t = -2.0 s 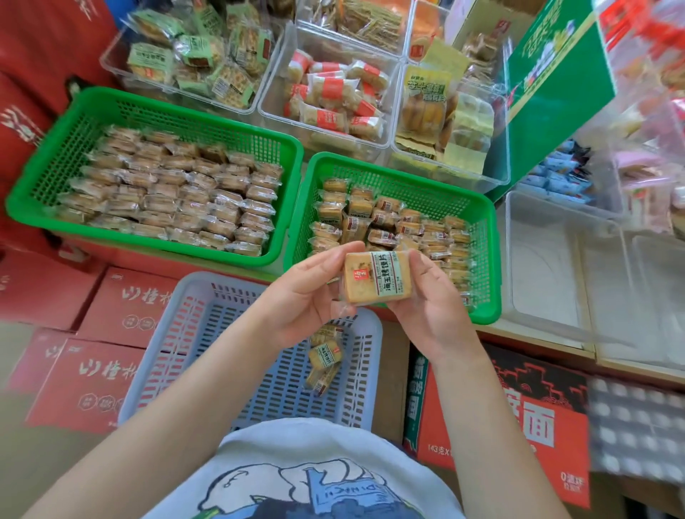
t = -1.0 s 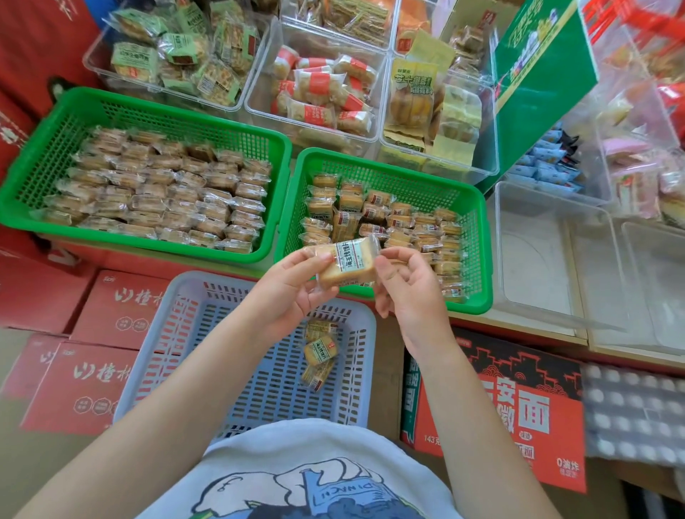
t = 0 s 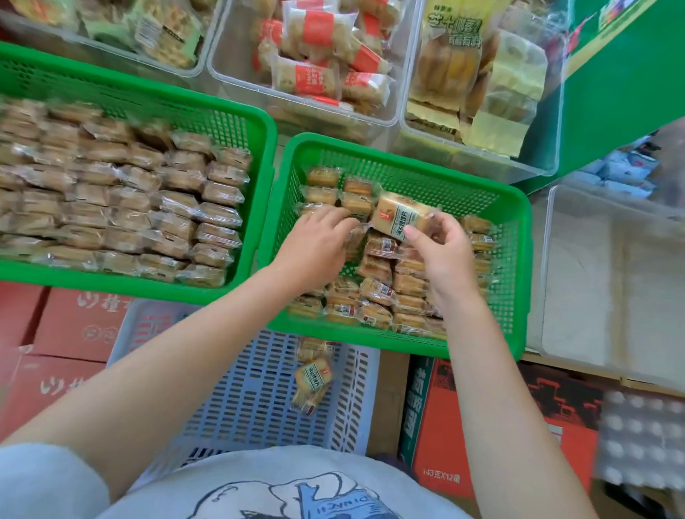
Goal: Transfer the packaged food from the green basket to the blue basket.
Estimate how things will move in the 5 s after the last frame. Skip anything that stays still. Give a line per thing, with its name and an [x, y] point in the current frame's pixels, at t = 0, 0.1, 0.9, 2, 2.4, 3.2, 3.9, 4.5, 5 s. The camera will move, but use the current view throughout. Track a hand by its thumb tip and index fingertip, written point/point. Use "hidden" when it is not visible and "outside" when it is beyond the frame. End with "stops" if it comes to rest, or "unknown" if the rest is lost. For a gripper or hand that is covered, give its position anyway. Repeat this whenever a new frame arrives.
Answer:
wrapped cracker packet: [402, 218] [404, 214] [364, 226] [355, 236] stops
wrapped cracker packet: [356, 203] [356, 203] [356, 203] [351, 213] [361, 204] [340, 361] [348, 404] [369, 379] [355, 356]
left hand: [340, 241]/[354, 211] [336, 247]/[353, 214] [329, 247]/[337, 224] [307, 261]/[307, 235] [307, 261]/[308, 235] [303, 346]/[315, 340] [309, 375]/[313, 390] [336, 423]/[314, 414] [320, 355]/[317, 380]
right hand: [405, 227]/[416, 215] [406, 224]/[420, 208] [373, 237]/[372, 218] [368, 217]/[364, 202] [374, 209]/[377, 187] [383, 360]/[351, 346] [395, 403]/[397, 415] [403, 386]/[398, 378] [402, 357]/[383, 369]

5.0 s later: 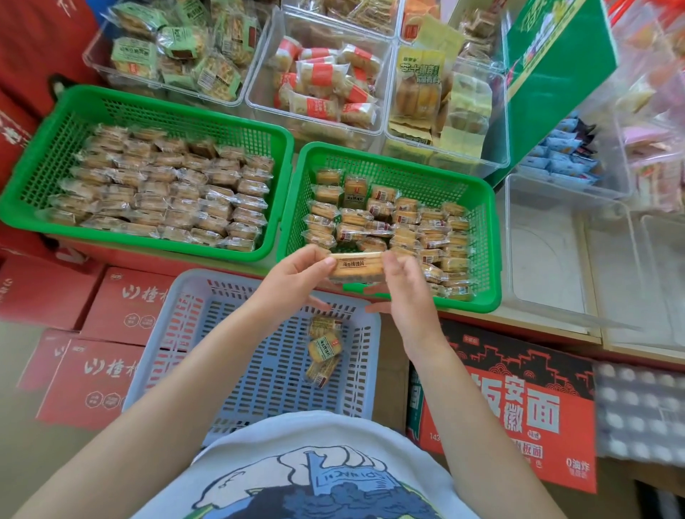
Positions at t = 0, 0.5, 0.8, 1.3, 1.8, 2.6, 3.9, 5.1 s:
wrapped cracker packet: [358, 266] [352, 235] [370, 193] [352, 197] [354, 199] [354, 199] [354, 199] hidden
wrapped cracker packet: [355, 192] [355, 192] [355, 192] [355, 192] [355, 190] [372, 170] [357, 264] [361, 171]
left hand: [332, 259]/[331, 274] [327, 215]/[328, 232] [328, 193]/[327, 189] [328, 221]/[325, 199] [328, 220]/[323, 202] [342, 195]/[335, 180] [327, 228]/[345, 236] [351, 209]/[354, 195]
right hand: [388, 248]/[378, 270] [384, 215]/[379, 230] [373, 196]/[378, 184] [366, 189]/[361, 184] [360, 181]/[364, 175] [398, 155]/[397, 157] [393, 254]/[386, 254] [370, 163]/[382, 166]

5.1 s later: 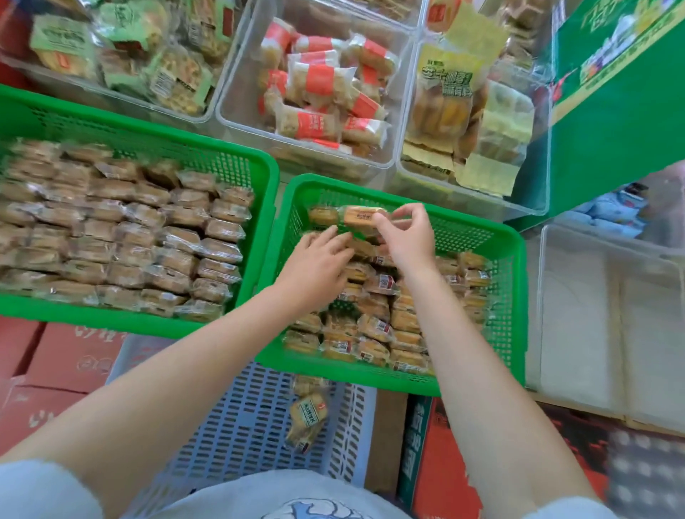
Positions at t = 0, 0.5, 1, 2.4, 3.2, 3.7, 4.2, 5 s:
wrapped cracker packet: [363, 218] [368, 231] [354, 230] [355, 243] stops
wrapped cracker packet: [323, 215] [323, 215] hidden [340, 323] outside outside [283, 514] [304, 357]
left hand: [347, 268]/[353, 244] [360, 258]/[359, 225] [336, 248]/[334, 213] [292, 308]/[306, 293] outside outside outside/[239, 505] [264, 352]/[280, 365]
right hand: [376, 212]/[390, 215] [392, 220]/[387, 215] [371, 228]/[369, 213] [354, 336]/[368, 311] outside outside outside [333, 380]/[343, 381]

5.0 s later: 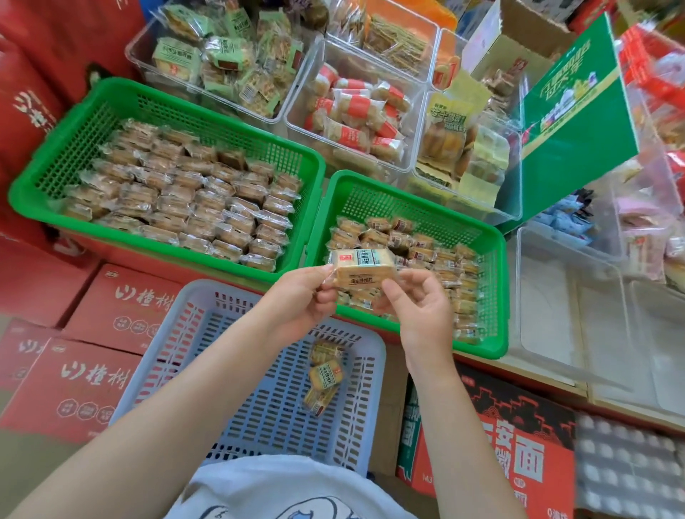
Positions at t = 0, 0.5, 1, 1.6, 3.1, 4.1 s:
wrapped cracker packet: [364, 269] [388, 218] [354, 214] hidden [357, 209] [357, 209]
wrapped cracker packet: [351, 226] [351, 226] [351, 226] [347, 225] [375, 323] [361, 270]
left hand: [333, 267]/[347, 273] [334, 258]/[325, 227] [331, 261]/[324, 232] [331, 261]/[325, 232] [347, 291]/[353, 288] [324, 258]/[335, 256]
right hand: [387, 281]/[394, 280] [410, 203]/[410, 210] [362, 209]/[354, 205] [360, 220]/[353, 212] [421, 323]/[419, 320] [398, 265]/[389, 267]

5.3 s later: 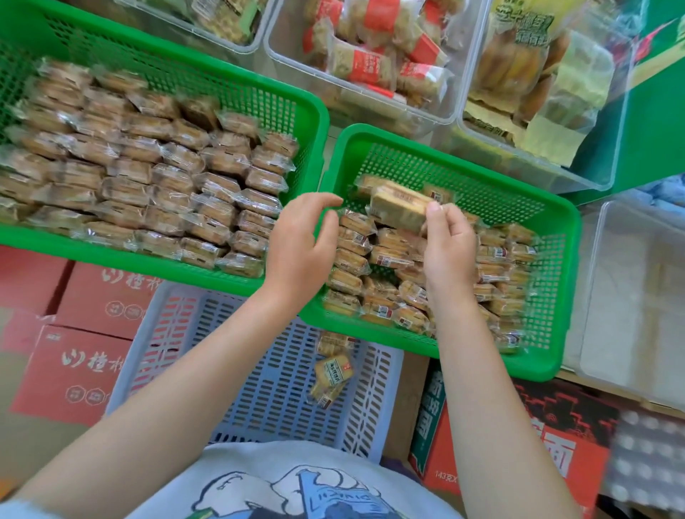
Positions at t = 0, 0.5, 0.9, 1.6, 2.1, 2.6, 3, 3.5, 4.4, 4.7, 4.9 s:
wrapped cracker packet: [400, 208] [367, 194] stops
wrapped cracker packet: [356, 223] [356, 223] [356, 223] [362, 218] [416, 237] [382, 360] [367, 393] [387, 406] [370, 316] [370, 285] [362, 260]
left hand: [332, 211]/[338, 201] [336, 257]/[332, 229] [336, 256]/[333, 227] [343, 260]/[340, 241] [370, 268]/[363, 231] [338, 344]/[350, 333] [324, 364]/[320, 363] [333, 394]/[350, 393] [326, 335]/[334, 304] [317, 293]/[330, 267] [311, 275]/[328, 239]
right hand: [430, 203]/[420, 231] [358, 193]/[368, 184] [380, 207]/[380, 208] [383, 218]/[377, 222] [451, 259]/[429, 245] [424, 371]/[406, 340] [425, 401]/[426, 410] [446, 394]/[446, 392] [415, 345]/[420, 318] [413, 307]/[408, 286] [382, 293]/[391, 257]

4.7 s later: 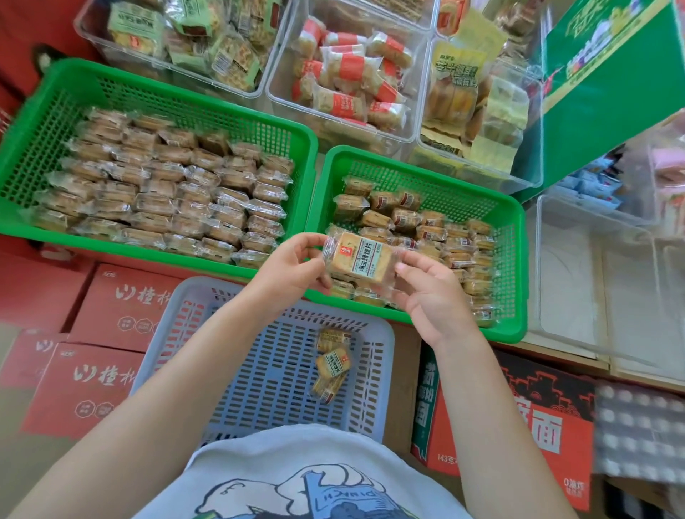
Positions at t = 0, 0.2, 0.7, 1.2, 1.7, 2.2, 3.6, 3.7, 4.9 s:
wrapped cracker packet: [361, 258] [353, 241] [359, 213] [348, 221] stops
wrapped cracker packet: [342, 236] [342, 236] [342, 236] [342, 236] [345, 230] [364, 242] [379, 359] [386, 364] [378, 319]
left hand: [320, 263]/[329, 243] [313, 253]/[325, 222] [324, 264]/[320, 241] [326, 259]/[319, 242] [328, 260]/[319, 242] [325, 239]/[330, 229] [328, 326]/[336, 331] [333, 333]/[339, 341] [330, 295]/[340, 290]
right hand: [395, 266]/[390, 252] [370, 258]/[375, 234] [373, 219]/[370, 200] [354, 226]/[358, 225] [362, 233]/[361, 237] [396, 249]/[397, 249] [435, 342]/[423, 349] [442, 345]/[433, 352] [398, 314]/[393, 309]

